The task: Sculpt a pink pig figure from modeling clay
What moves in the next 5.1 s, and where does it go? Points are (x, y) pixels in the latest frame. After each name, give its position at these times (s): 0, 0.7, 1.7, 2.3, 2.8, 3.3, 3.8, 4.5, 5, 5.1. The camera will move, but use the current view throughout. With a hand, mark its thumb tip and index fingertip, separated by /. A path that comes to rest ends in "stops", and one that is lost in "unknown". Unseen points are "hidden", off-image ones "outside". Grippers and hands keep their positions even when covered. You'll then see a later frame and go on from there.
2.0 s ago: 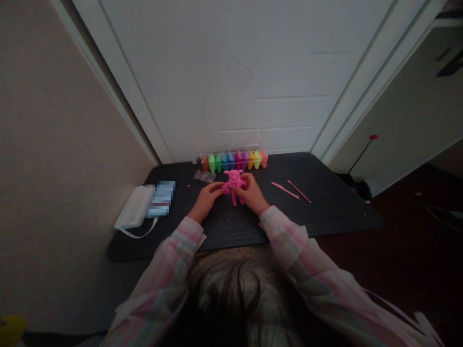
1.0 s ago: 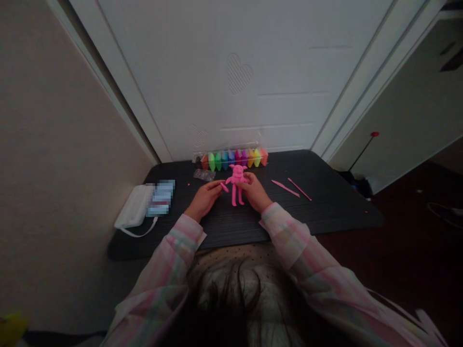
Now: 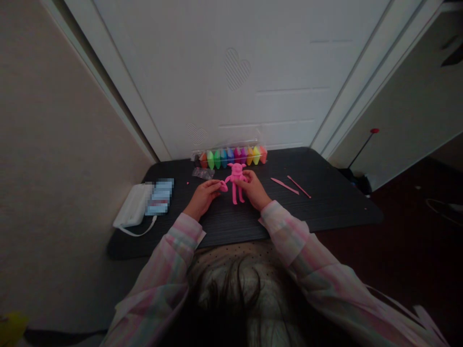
pink clay pig figure: (237, 179) (238, 181) (237, 181) (242, 187) stops
pink clay lump: (224, 186) (223, 184) (231, 188) (241, 213) (241, 214) (243, 213) (240, 215) (240, 215) (267, 205) (270, 204)
left hand: (222, 185)/(223, 183) (220, 185)/(219, 183) (228, 188)/(228, 187) (235, 215)/(240, 214) (233, 214)/(236, 215) (229, 212)/(230, 213) (235, 216)/(235, 210) (232, 215)/(232, 217) (225, 209)/(226, 208) (228, 212)/(227, 205)
right hand: (235, 181)/(241, 175) (235, 183)/(239, 178) (230, 189)/(230, 188) (240, 217)/(237, 215) (240, 217)/(239, 216) (241, 215)/(240, 215) (239, 218)/(240, 214) (239, 218)/(239, 215) (265, 205)/(266, 205) (267, 204)/(268, 204)

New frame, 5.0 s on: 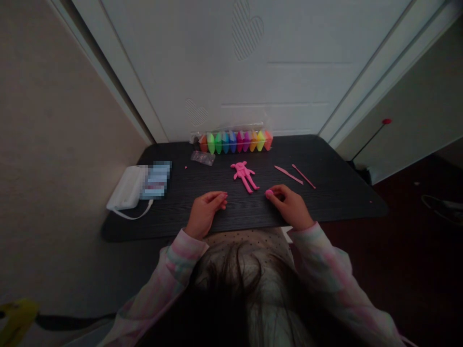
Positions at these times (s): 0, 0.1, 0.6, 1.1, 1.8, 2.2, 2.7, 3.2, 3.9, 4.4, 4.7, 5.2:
small pink clay strip: (224, 197) (225, 196) (225, 198) (234, 207) (241, 207) (237, 201) (238, 201) (238, 202) (239, 204) (241, 209) hidden hidden
left hand: (226, 196)/(227, 194) (229, 198)/(227, 192) (226, 195)/(227, 190) (232, 200)/(233, 191) (241, 209)/(242, 205) (236, 206)/(235, 205) (235, 204)/(233, 204) (237, 206)/(235, 205) (230, 201)/(231, 202) stops
right hand: (267, 193)/(268, 193) (270, 192)/(270, 192) (290, 186)/(286, 184) (233, 209)/(230, 208) (243, 209)/(243, 208) (239, 202)/(240, 202) (242, 200)/(237, 203) (239, 203)/(234, 204) (239, 227)/(236, 208) (241, 208)/(239, 207) (241, 225)/(237, 207) (241, 231)/(237, 210)

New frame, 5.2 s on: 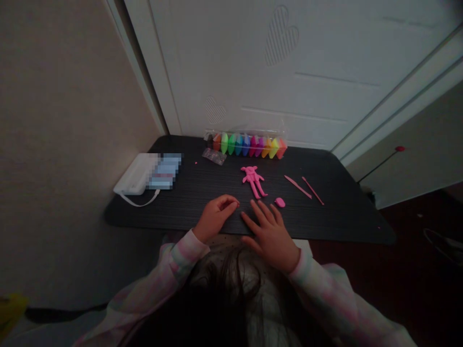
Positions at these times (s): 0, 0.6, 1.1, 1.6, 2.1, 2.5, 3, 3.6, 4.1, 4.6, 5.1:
right hand: (243, 236)/(242, 213) (244, 235)/(241, 212) (248, 222)/(242, 212) (245, 226)/(249, 205) (242, 228)/(246, 208) (245, 226)/(248, 208) (239, 230)/(242, 209) (242, 228)/(245, 209) (242, 230)/(243, 208) (240, 234)/(241, 209) (238, 232)/(238, 207)

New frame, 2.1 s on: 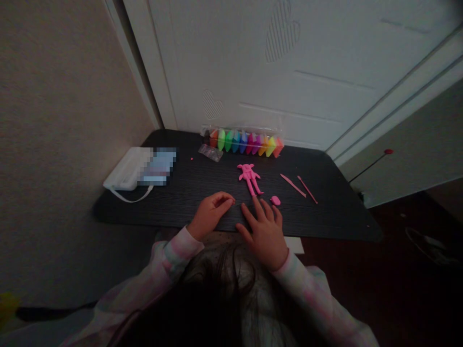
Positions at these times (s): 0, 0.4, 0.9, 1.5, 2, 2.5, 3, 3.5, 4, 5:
small pink clay strip: (244, 209) (245, 208) (236, 205) (241, 206) (241, 204) (236, 206) (238, 209) (240, 208) (241, 207) (234, 207)

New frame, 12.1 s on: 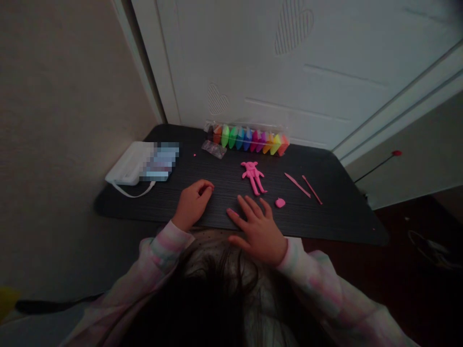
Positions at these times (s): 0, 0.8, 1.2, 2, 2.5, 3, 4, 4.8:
small pink clay strip: (236, 206) (235, 206) (231, 212) (227, 210) (233, 205) (231, 203) (224, 209) (227, 205)

